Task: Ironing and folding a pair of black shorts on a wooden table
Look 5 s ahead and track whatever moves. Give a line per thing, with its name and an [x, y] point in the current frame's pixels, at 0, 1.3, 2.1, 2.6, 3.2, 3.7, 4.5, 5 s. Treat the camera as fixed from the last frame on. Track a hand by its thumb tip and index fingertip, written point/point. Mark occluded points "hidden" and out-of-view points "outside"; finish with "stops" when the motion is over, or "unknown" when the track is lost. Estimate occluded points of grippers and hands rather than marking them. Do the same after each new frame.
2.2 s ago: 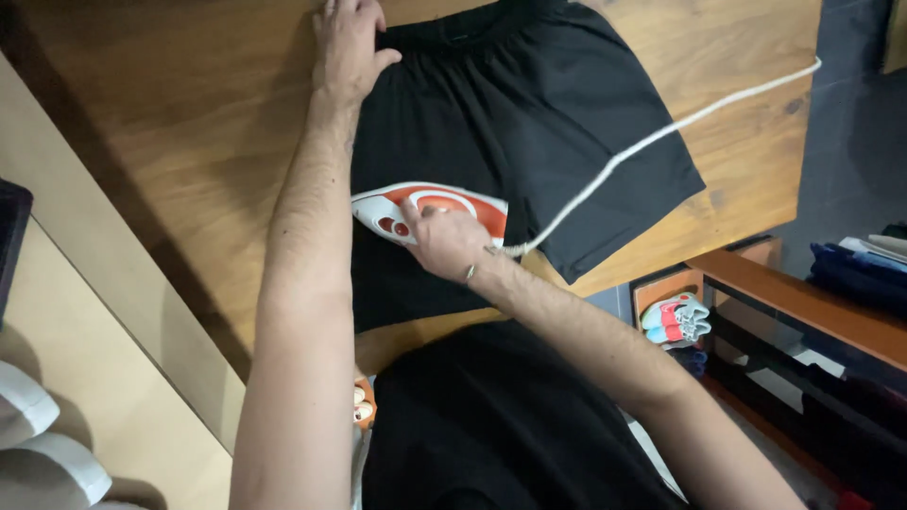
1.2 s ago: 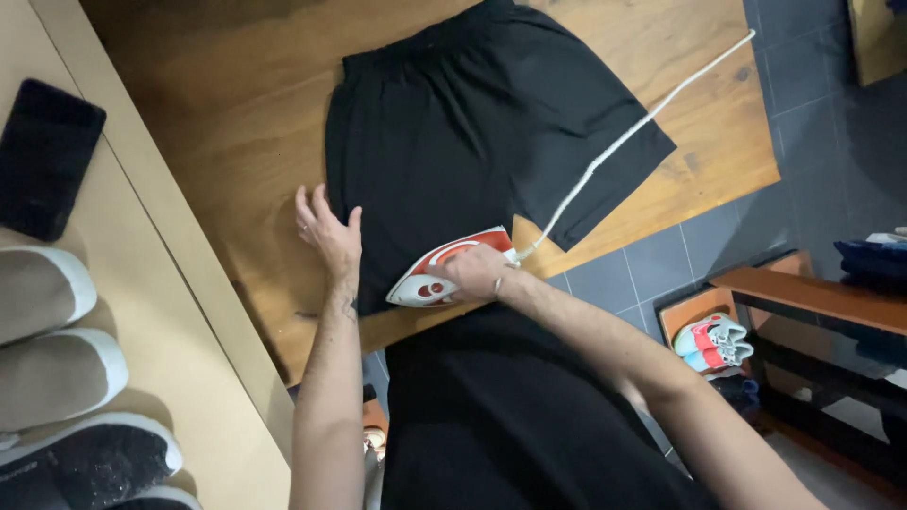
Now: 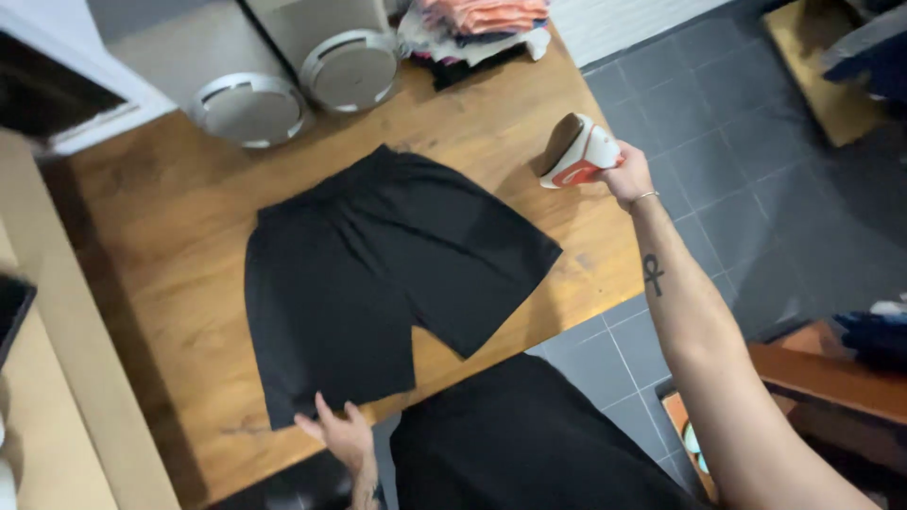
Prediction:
black shorts: [390, 276] [395, 256] [365, 285] [375, 286] [395, 317] [373, 216] [345, 240] [423, 268]
left hand: [346, 406]/[316, 396] [282, 375]/[246, 408] [236, 358]/[226, 370] [229, 361]/[215, 372] [250, 356]/[247, 359] [79, 294]/[67, 290] [242, 461]/[237, 459] [369, 450]/[374, 440]
right hand: [590, 177]/[596, 156] [519, 277]/[524, 276] [343, 256]/[342, 250] [273, 209]/[250, 204] [410, 259]/[400, 243] [438, 117]/[430, 84] [492, 243]/[473, 229] [542, 334]/[534, 323]

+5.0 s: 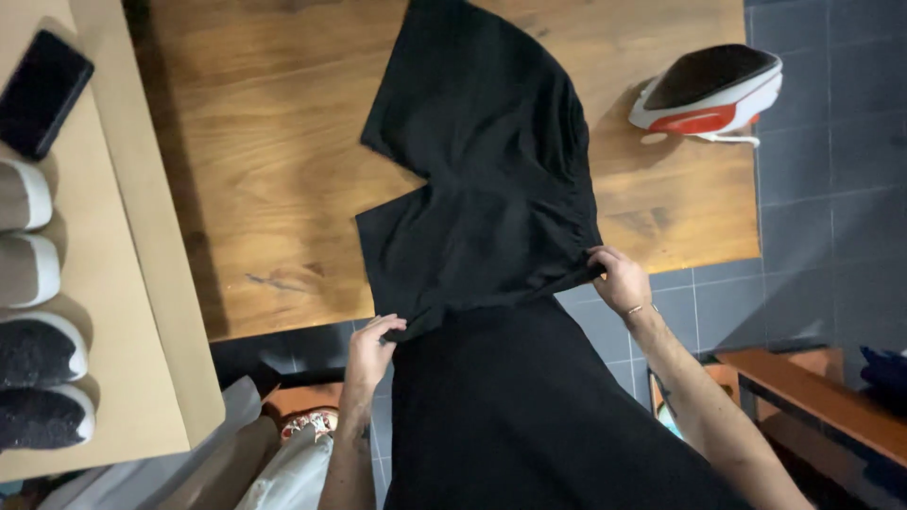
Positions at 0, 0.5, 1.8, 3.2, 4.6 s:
black shorts: [482, 177] [510, 192] [486, 178] [486, 180] [482, 139]
left hand: [396, 335]/[405, 327] [378, 286]/[385, 278] [371, 164]/[359, 165] [374, 305]/[383, 295] [408, 60]/[397, 45]
right hand: [592, 277]/[589, 264] [610, 299]/[610, 279] [612, 151]/[634, 145] [597, 274]/[594, 257] [605, 152]/[621, 144]

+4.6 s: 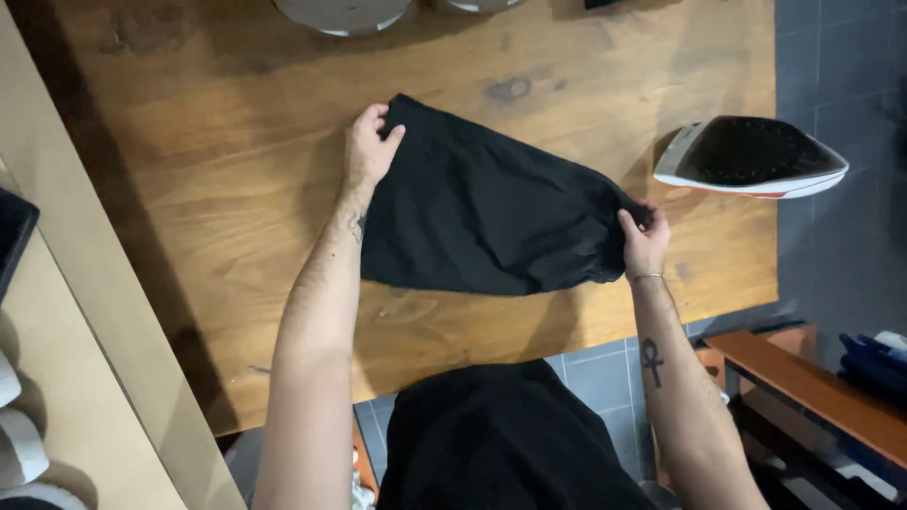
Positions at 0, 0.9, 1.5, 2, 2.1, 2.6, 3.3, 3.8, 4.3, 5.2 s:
black shorts: [489, 205] [478, 206] [487, 200] [475, 204] [474, 212] [439, 251] [468, 282] [469, 298] [463, 296] [469, 285]
left hand: [403, 126]/[389, 108] [369, 219]/[359, 212] [374, 253]/[359, 253] [358, 255]/[346, 258] [354, 262]/[341, 264] [342, 325]/[332, 329] [363, 360]/[349, 362] [440, 282]/[433, 251] [436, 274]/[424, 239] [429, 265]/[415, 223]
right hand: [619, 210]/[635, 201] [627, 236]/[638, 235] [610, 267]/[613, 268] [582, 272]/[595, 263] [583, 276]/[594, 266] [561, 274]/[583, 263] [583, 305]/[626, 283] [508, 279]/[517, 240] [486, 310]/[497, 255] [514, 287]/[539, 234]

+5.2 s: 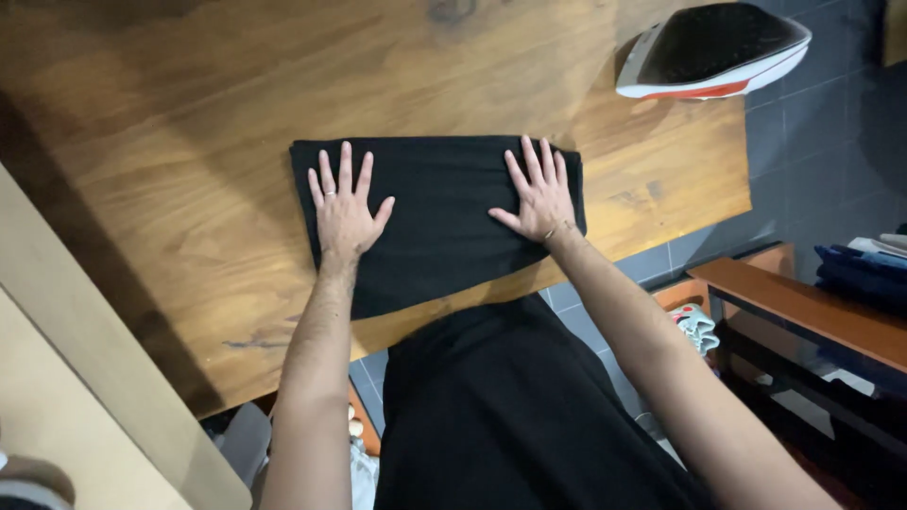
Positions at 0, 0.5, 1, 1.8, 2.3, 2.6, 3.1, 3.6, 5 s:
black shorts: [439, 215] [454, 169] [458, 180] [438, 173] [442, 180] [434, 177] [445, 176] [434, 169] [430, 198]
white and orange iron: [713, 52] [713, 52] [713, 52] [713, 52] [713, 52] [713, 52] [669, 68] [456, 234] [434, 166]
left hand: [393, 198]/[371, 152] [504, 223]/[500, 181] [495, 294]/[475, 240] [413, 256]/[402, 199] [502, 285]/[502, 245] [502, 289]/[500, 245] [495, 299]/[432, 273] [511, 310]/[487, 287] [419, 248]/[408, 236]
right hand: [487, 212]/[507, 152] [531, 239]/[563, 214] [523, 265]/[536, 221] [487, 268]/[507, 228] [564, 241]/[561, 229] [704, 122]/[775, 96] [667, 97]/[692, 68] [457, 263]/[442, 235] [425, 183]/[414, 148]

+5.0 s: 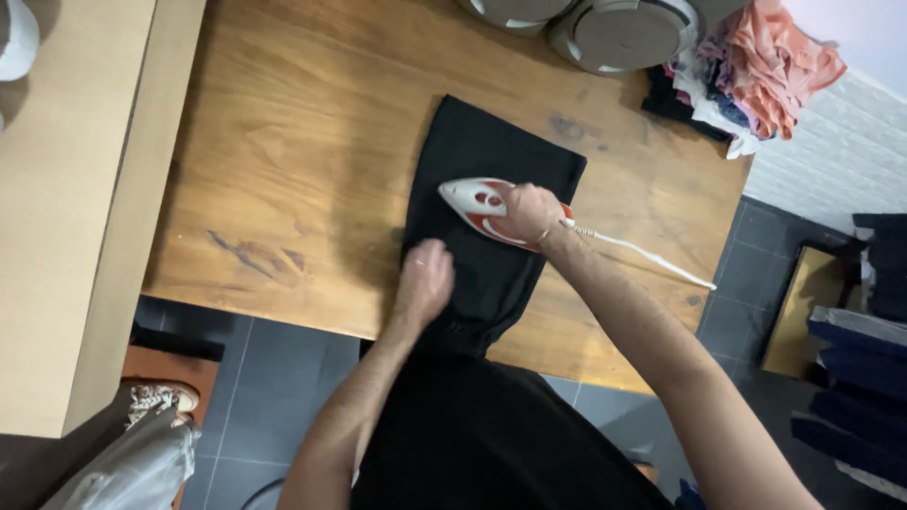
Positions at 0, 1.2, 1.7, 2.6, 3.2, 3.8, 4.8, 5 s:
black shorts: [482, 234] [487, 227] [481, 240] [491, 196] [483, 209] [482, 203] [489, 230] [510, 235]
white and orange iron: [503, 213] [504, 185] [505, 232] [506, 254] [513, 202] [543, 121] [670, 288] [675, 295]
left hand: [444, 266]/[441, 252] [442, 272]/[448, 239] [421, 223]/[430, 186] [450, 323]/[453, 305] [454, 336]/[453, 311] [442, 328]/[455, 315] [453, 350]/[469, 334] [477, 332]/[486, 316]
right hand: [488, 220]/[495, 192] [485, 191]/[496, 164] [483, 245]/[487, 217] [485, 274]/[488, 244] [490, 214]/[499, 190] [522, 124]/[544, 97] [640, 310]/[668, 298] [642, 316]/[670, 303]

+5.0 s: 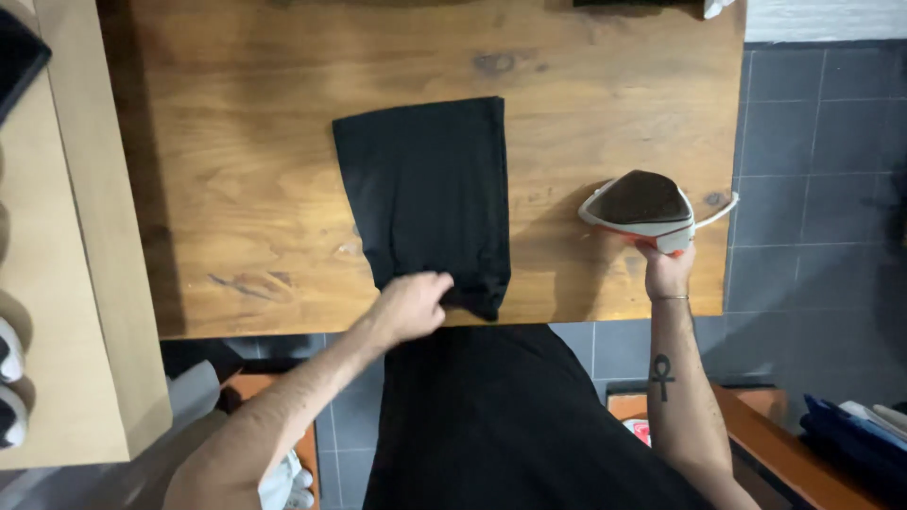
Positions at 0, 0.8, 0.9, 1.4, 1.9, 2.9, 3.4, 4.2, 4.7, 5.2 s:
black shorts: [429, 205] [415, 158] [411, 147] [418, 175] [431, 208] [429, 189] [431, 230] [440, 233] [443, 277] [432, 291]
left hand: [436, 306]/[445, 289] [412, 150]/[432, 131] [416, 171]/[441, 155] [432, 285]/[450, 261] [444, 349]/[454, 330] [359, 135]/[355, 121] [368, 234]/[374, 226] [390, 189]/[395, 172] [403, 318]/[403, 319] [420, 291]/[414, 259]
right hand: [630, 241]/[657, 219] [499, 232]/[510, 189] [470, 208]/[470, 134] [491, 287]/[478, 260] [490, 344]/[481, 320] [500, 109]/[507, 98] [525, 212]/[514, 197] [496, 162]/[496, 152] [523, 304]/[521, 296] [439, 295]/[436, 256]

